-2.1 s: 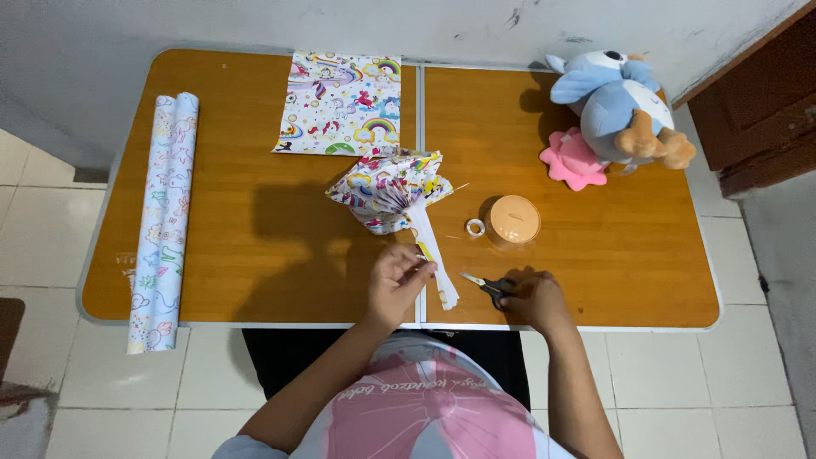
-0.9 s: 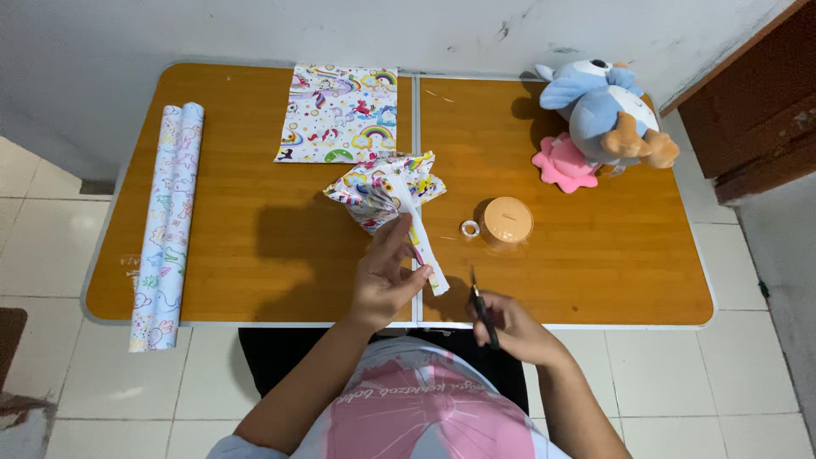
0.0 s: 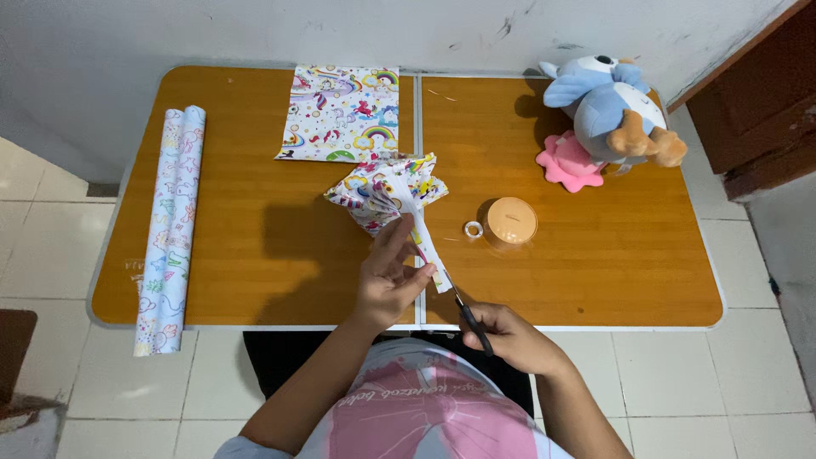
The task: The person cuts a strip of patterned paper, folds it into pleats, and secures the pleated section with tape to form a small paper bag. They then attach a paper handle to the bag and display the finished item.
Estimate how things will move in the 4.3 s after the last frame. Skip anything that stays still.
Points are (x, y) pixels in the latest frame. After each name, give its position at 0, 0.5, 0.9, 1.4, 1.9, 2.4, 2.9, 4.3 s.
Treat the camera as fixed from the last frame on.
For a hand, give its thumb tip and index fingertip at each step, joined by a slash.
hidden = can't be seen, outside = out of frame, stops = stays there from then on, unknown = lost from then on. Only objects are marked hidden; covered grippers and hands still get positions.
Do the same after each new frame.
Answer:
pleated patterned paper strip: (423, 237) (426, 235) (427, 235) (429, 236) (437, 242) (436, 240) (442, 247) (444, 250)
left hand: (431, 270)/(412, 217) (434, 271)/(415, 220) (439, 274)/(420, 219) (439, 275)/(421, 220) (441, 280)/(427, 226) (442, 279)/(427, 225) (445, 282)/(436, 231) (446, 289)/(436, 233)

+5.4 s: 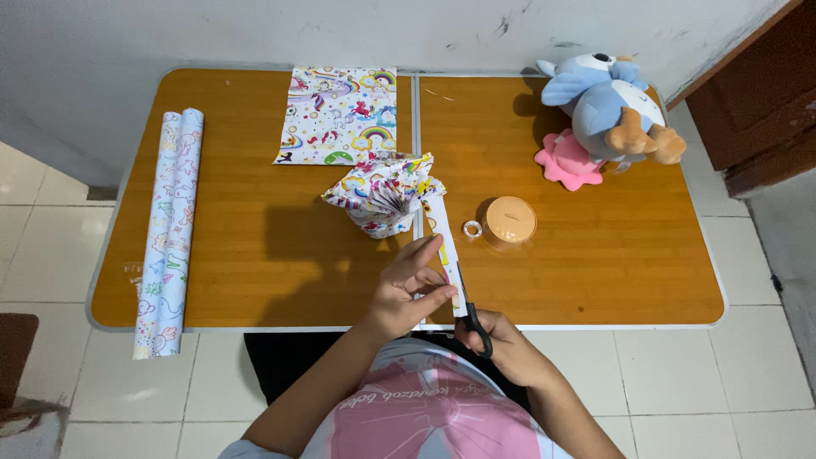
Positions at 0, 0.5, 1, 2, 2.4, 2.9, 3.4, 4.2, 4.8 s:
black-handled scissors: (471, 312) (478, 315) (476, 314) (476, 311) (476, 310) (475, 306) (476, 301) (479, 299) (478, 294)
pleated patterned paper strip: (447, 255) (455, 261) (454, 261) (457, 265) (459, 266) (460, 266) (463, 268) (467, 272) (467, 275)
left hand: (449, 293)/(440, 240) (455, 302)/(447, 246) (454, 304)/(447, 247) (456, 307)/(450, 250) (456, 309)/(453, 251) (457, 310)/(455, 253) (458, 308)/(458, 254) (461, 311)/(462, 256) (457, 299)/(458, 260)
right hand: (472, 336)/(472, 346) (487, 344)/(466, 343) (483, 344)/(468, 343) (472, 336)/(456, 331) (470, 336)/(450, 320) (469, 331)/(452, 327) (475, 326)/(460, 328) (475, 319)/(471, 333) (474, 315)/(461, 323)

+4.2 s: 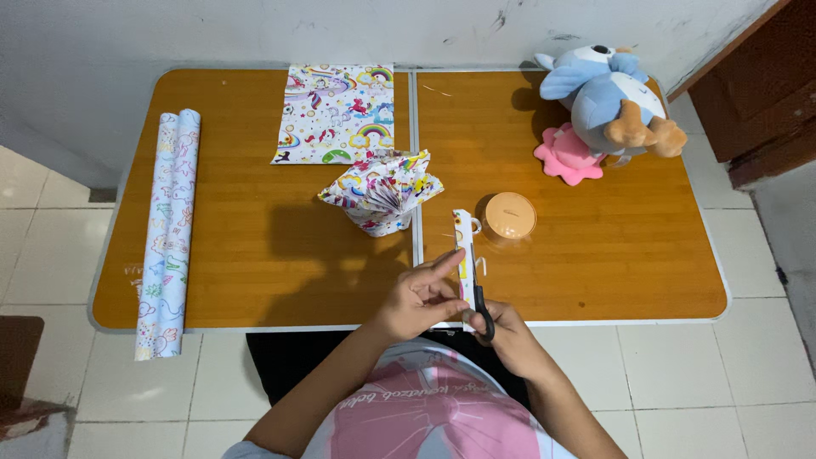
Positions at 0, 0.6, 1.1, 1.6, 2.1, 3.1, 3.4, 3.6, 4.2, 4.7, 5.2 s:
black-handled scissors: (479, 296) (478, 291) (472, 294) (472, 295) (474, 292) (462, 274) (457, 278) (443, 263) (443, 263) hidden hidden
pleated patterned paper strip: (467, 269) (466, 272) (459, 277) (459, 285) (462, 293) (440, 268) (441, 274) (436, 265) (439, 280) (439, 268) (449, 269)
left hand: (461, 308)/(462, 253) (456, 296)/(458, 257) (453, 256)/(458, 249) (452, 261)/(459, 254) (454, 268)/(460, 265) (432, 252)/(435, 251) (429, 255)/(429, 256) (415, 249)/(416, 246) (430, 278)/(428, 261) (432, 277)/(440, 268) (438, 280)/(440, 260)
right hand: (475, 316)/(472, 330) (474, 312)/(461, 320) (463, 315)/(459, 328) (462, 317)/(459, 325) (467, 314)/(465, 328) (455, 287)/(465, 287) (458, 297)/(468, 286) (449, 294)/(459, 259) (443, 297)/(440, 282) (448, 291)/(449, 291) (458, 283)/(450, 289)

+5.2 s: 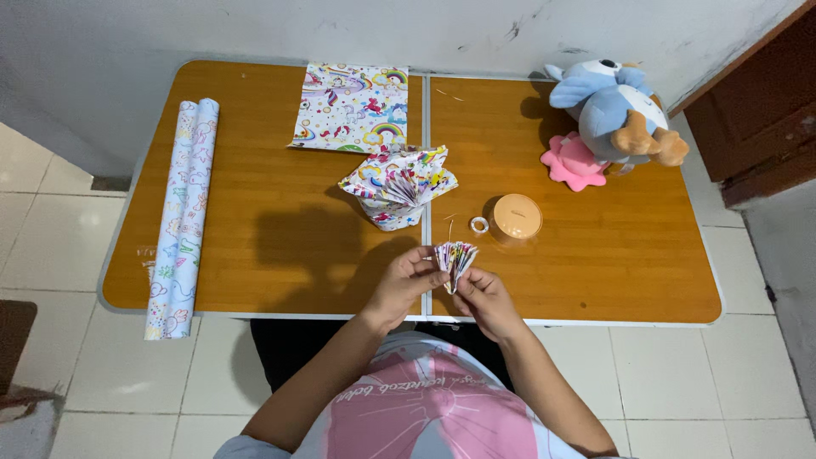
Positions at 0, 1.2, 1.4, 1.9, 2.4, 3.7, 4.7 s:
pleated patterned paper strip: (454, 265) (450, 260) (452, 263) (442, 263) (437, 268) (443, 267) (445, 253)
left hand: (443, 275)/(446, 256) (442, 264)/(451, 251) (443, 268)/(451, 255) (442, 269)/(448, 257) (432, 272)/(433, 260) (427, 268)/(431, 244) (449, 273)/(456, 266)

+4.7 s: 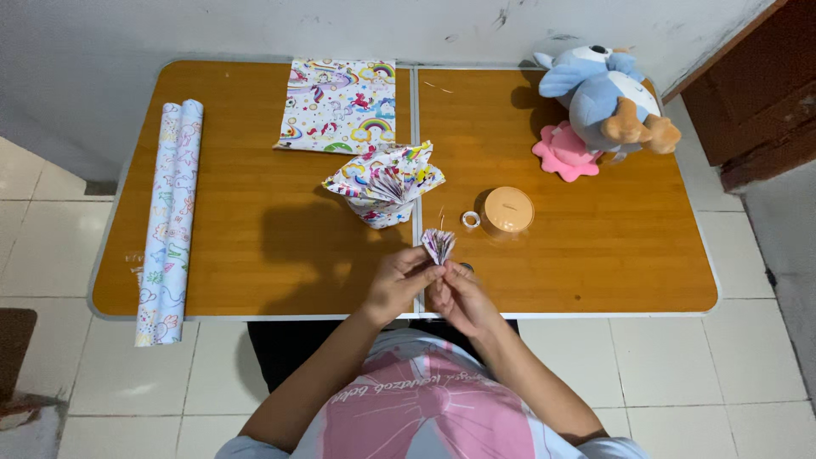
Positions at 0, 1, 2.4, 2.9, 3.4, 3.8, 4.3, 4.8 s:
pleated patterned paper strip: (439, 249) (444, 268) (447, 270) (445, 256) (446, 260) (446, 264) (441, 261) (447, 253)
left hand: (443, 269)/(450, 262) (433, 274)/(440, 272) (426, 281)/(437, 277) (424, 273)/(442, 257) (423, 280)/(430, 245) (421, 283)/(428, 257) (417, 275)/(428, 261) (430, 264)/(425, 233)
right hand: (449, 268)/(443, 274) (475, 285)/(468, 270) (485, 285)/(456, 258) (474, 279)/(462, 258) (486, 263)/(495, 235) (483, 288)/(495, 269) (478, 297)/(481, 279) (487, 270)/(485, 256)

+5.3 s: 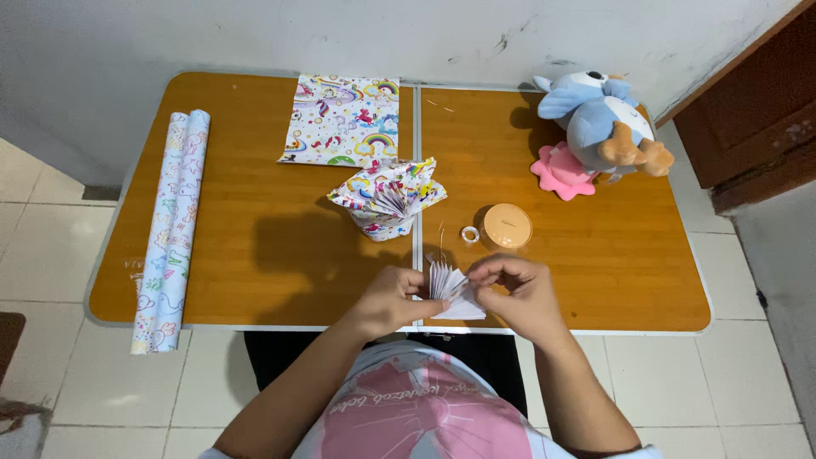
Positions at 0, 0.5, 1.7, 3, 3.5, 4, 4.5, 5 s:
pleated patterned paper strip: (453, 293) (445, 275) (450, 277) (453, 299) (452, 296) (451, 300) stops
left hand: (443, 309)/(445, 299) (439, 287)/(439, 283) (444, 291)/(445, 275) (443, 306)/(445, 301) (441, 310)/(447, 302) (441, 311)/(448, 305) (441, 311)/(448, 305) (441, 312)/(443, 310)
right hand: (479, 291)/(473, 276) (468, 278)/(469, 256) (479, 275)/(473, 257) (473, 294)/(460, 281) (479, 308)/(459, 285) (488, 319)/(461, 291) (490, 322)/(460, 293) (483, 318)/(461, 295)

